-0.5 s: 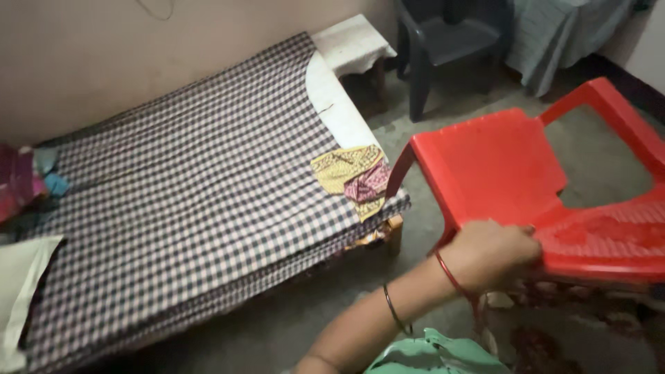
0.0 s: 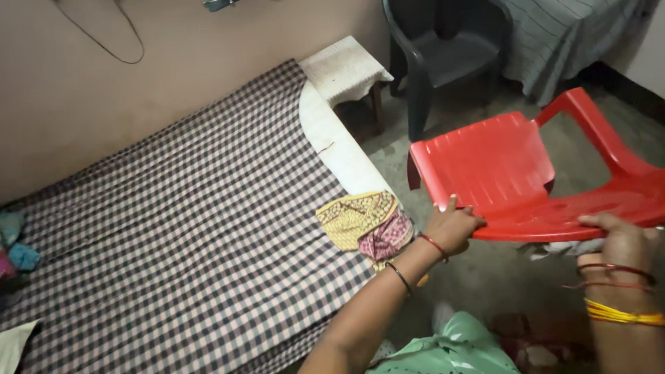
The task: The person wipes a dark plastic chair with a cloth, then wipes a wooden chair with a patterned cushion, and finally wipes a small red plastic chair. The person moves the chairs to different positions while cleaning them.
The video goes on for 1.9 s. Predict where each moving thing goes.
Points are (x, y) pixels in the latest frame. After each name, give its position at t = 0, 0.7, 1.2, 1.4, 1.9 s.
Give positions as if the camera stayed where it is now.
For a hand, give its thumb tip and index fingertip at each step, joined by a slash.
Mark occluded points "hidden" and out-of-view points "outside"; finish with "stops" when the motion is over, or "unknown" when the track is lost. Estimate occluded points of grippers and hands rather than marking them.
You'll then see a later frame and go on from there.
small red plastic chair: (514, 192) (433, 130) (412, 134) (408, 134) (403, 135)
grey-white wiping cloth: (566, 248) (450, 160) (415, 170) (413, 169) hidden
left hand: (464, 235)/(483, 224) (429, 152)/(417, 139) (408, 164)/(398, 151) (408, 162)/(403, 149) (413, 167)/(405, 146)
right hand: (590, 218)/(603, 212) (458, 142)/(473, 138) (423, 152)/(434, 155) (418, 150)/(426, 154) (416, 141)/(421, 145)

